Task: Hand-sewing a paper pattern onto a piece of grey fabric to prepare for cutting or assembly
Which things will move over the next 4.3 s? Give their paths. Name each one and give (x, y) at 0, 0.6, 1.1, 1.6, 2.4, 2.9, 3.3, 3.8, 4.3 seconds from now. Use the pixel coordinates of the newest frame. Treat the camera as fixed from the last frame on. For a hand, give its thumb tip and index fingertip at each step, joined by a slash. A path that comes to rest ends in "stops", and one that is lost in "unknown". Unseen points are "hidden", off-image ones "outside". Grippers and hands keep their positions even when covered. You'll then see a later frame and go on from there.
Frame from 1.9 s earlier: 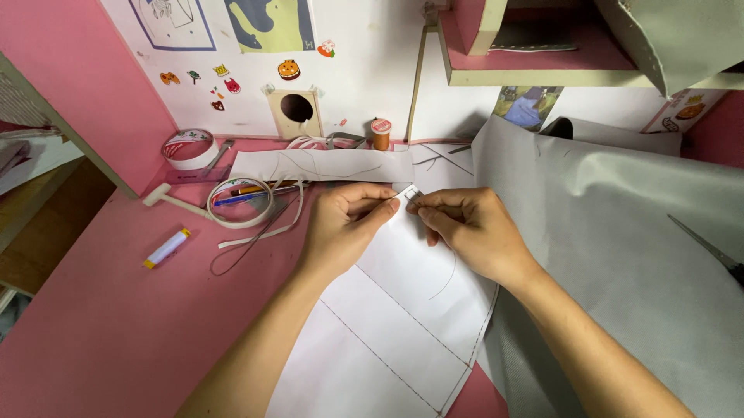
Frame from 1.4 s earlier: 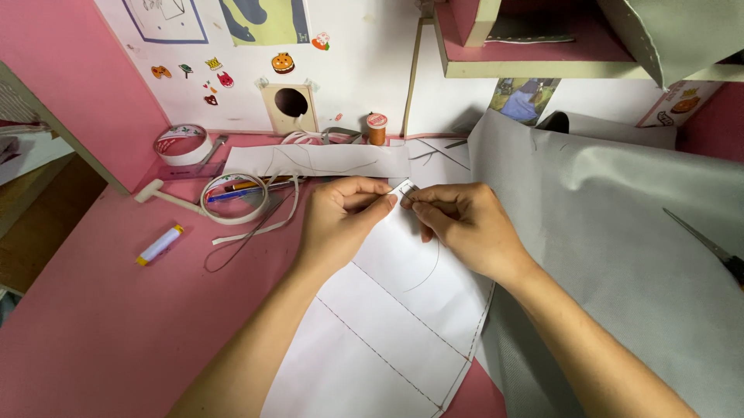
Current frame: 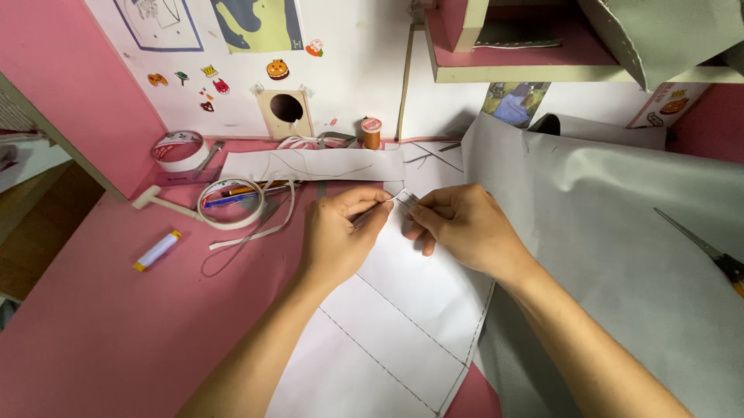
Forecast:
white paper pattern stitched to grey fabric: (360, 323) (368, 327) (356, 332) (301, 334) stops
sewing needle with brown thread: (395, 200) (412, 205) (538, 132) (603, 137) (388, 236) stops
left hand: (385, 208)/(391, 201) (398, 216)/(410, 210) (398, 222)/(407, 214) (380, 243)/(387, 239) (371, 239)/(379, 228) stops
right hand: (414, 214)/(406, 226) (416, 201)/(409, 207) (545, 139)/(550, 147) (613, 133)/(604, 134) (399, 245)/(393, 251) (399, 244)/(391, 251) (396, 245)/(387, 250) stops

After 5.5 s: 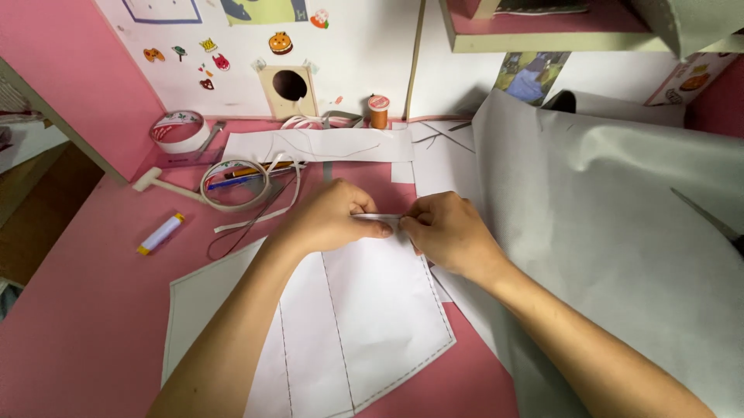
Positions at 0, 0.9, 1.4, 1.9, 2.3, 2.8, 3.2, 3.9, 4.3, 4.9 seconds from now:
white paper pattern stitched to grey fabric: (307, 316) (326, 294) (335, 265) (336, 261) (335, 262) stops
sewing needle with brown thread: (399, 219) (446, 147) (434, 180) (436, 187) (436, 186) (440, 182) (444, 185) (445, 184) (437, 187) (432, 189)
left hand: (380, 235)/(376, 227) (395, 216)/(402, 202) (401, 172)/(410, 199) (399, 168)/(409, 194) (399, 171)/(409, 196) (401, 167)/(404, 196) (405, 168)/(410, 196) (407, 166)/(410, 194) (406, 169)/(410, 197) (413, 173)/(414, 192)
right hand: (409, 227)/(403, 233) (454, 148)/(440, 149) (434, 171)/(428, 172) (442, 177)/(433, 180) (443, 178)/(436, 181) (448, 172)/(439, 173) (449, 173)/(439, 174) (451, 172)/(441, 173) (444, 175)/(435, 174) (443, 175)/(428, 182)

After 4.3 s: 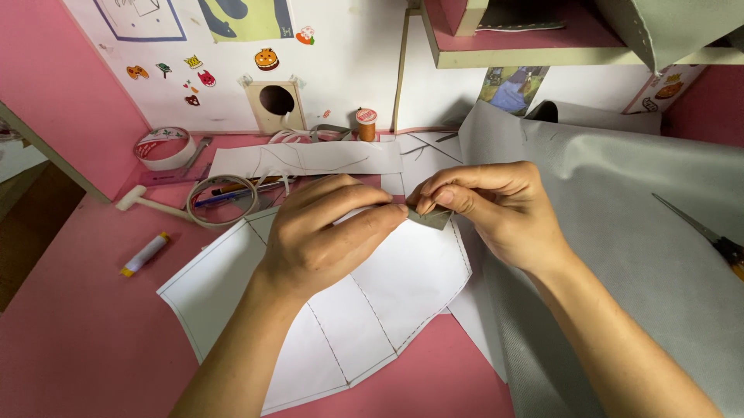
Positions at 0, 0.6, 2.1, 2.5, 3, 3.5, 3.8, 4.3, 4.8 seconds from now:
white paper pattern stitched to grey fabric: (328, 290) (329, 290) (332, 287) (334, 287) (338, 300) (343, 306) (341, 307) (327, 292) (333, 294)
sewing needle with brown thread: (427, 204) (422, 206) (407, 204) (405, 197) (398, 191) (411, 200) (477, 134) (595, 96) (410, 190)
left hand: (396, 189)/(400, 217) (403, 192)/(405, 211) (400, 206)/(405, 212) (398, 201)/(409, 208) (410, 212)/(396, 203) (400, 207)/(398, 219) (395, 209)/(394, 214) (375, 189)/(375, 189) (393, 195)/(399, 188)
right hand: (434, 192)/(425, 191) (432, 193)/(418, 199) (414, 198)/(418, 213) (416, 196)/(414, 209) (410, 194)/(407, 195) (427, 194)/(423, 201) (479, 142)/(475, 144) (610, 99)/(598, 98) (424, 201)/(416, 207)

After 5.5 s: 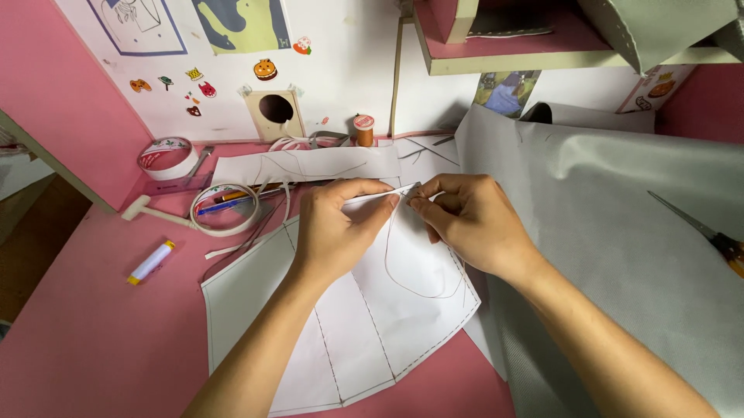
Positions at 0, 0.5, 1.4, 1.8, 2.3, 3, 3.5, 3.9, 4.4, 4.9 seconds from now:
white paper pattern stitched to grey fabric: (337, 296) (335, 300) (345, 311) (344, 318) (358, 332) (335, 306) stops
sewing needle with brown thread: (408, 197) (410, 203) (420, 205) (521, 140) (618, 128) (407, 202) (400, 207) (398, 209) (401, 211) (406, 210)
left hand: (393, 200)/(394, 192) (396, 208)/(407, 201) (411, 211)/(419, 205) (407, 217)/(412, 210) (425, 233)/(419, 235) (387, 200)/(387, 193) (386, 205)/(389, 194) (396, 217)/(393, 194) (403, 220)/(406, 204) (398, 222)/(404, 212)
right hand: (420, 208)/(410, 213) (418, 208)/(415, 213) (425, 191)/(425, 209) (529, 142)/(527, 154) (630, 126)/(624, 137) (416, 204)/(406, 211) (414, 212)/(408, 221) stops

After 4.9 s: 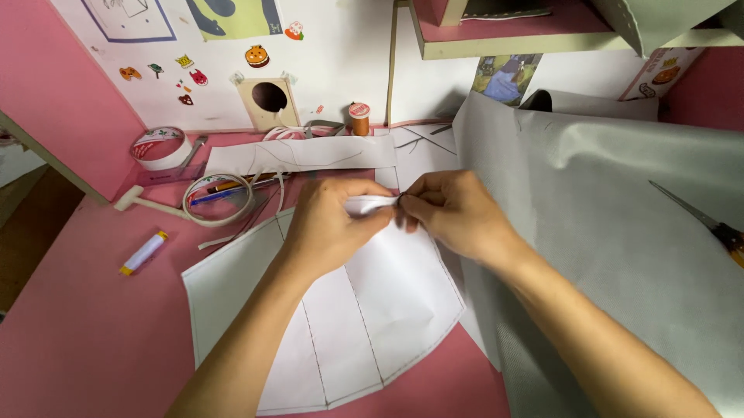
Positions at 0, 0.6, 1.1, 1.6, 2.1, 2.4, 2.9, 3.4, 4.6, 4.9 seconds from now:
white paper pattern stitched to grey fabric: (325, 300) (263, 282) (263, 282) (264, 283) (266, 284) (270, 281) (280, 279) (299, 275) (325, 308) (323, 305)
sewing needle with brown thread: (398, 201) (463, 152) (426, 192) (427, 191) (424, 198) (421, 197) (423, 196) (410, 187) (395, 199) (389, 198)
left hand: (389, 214)/(394, 203) (405, 186)/(404, 201) (407, 193)/(406, 210) (402, 189)/(404, 212) (407, 190)/(402, 215) (405, 185)/(400, 211) (405, 194)/(405, 204) (396, 199)/(385, 208) (382, 205)/(381, 218) (379, 203)/(379, 211)
right hand: (402, 202)/(397, 208) (477, 149)/(450, 140) (432, 184)/(422, 179) (434, 179)/(423, 182) (431, 186)/(421, 185) (425, 186)/(418, 187) (429, 179)/(425, 181) (426, 166)/(419, 181) (405, 203)/(399, 194) (396, 193)/(400, 204)

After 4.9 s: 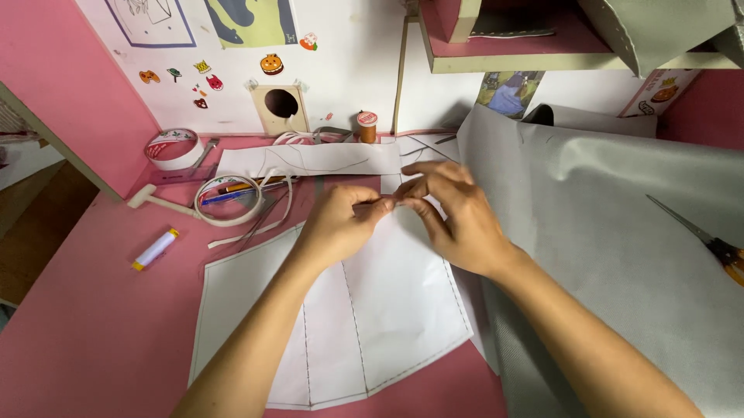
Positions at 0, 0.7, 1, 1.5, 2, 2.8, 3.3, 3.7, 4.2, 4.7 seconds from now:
white paper pattern stitched to grey fabric: (329, 304) (326, 307) (321, 299) (329, 309) (330, 298) (341, 297) stops
sewing needle with brown thread: (398, 202) (392, 210) (430, 160) (605, 116) (470, 153) (403, 206) (400, 207) (404, 205) (404, 209) (400, 203)
left hand: (387, 207)/(386, 215) (386, 212)/(384, 215) (376, 209)/(375, 212) (386, 216)/(381, 227) (398, 212)/(401, 208) (383, 197)/(391, 189) (387, 199)/(391, 189) (390, 205)/(392, 191) (399, 213)/(403, 199) (389, 207)/(394, 201)
right hand: (405, 198)/(408, 208) (395, 210)/(395, 214) (462, 140)/(456, 148) (614, 114)/(610, 125) (478, 141)/(466, 135) (414, 213)/(399, 218) (414, 216)/(401, 222) (417, 212)/(402, 216) stops

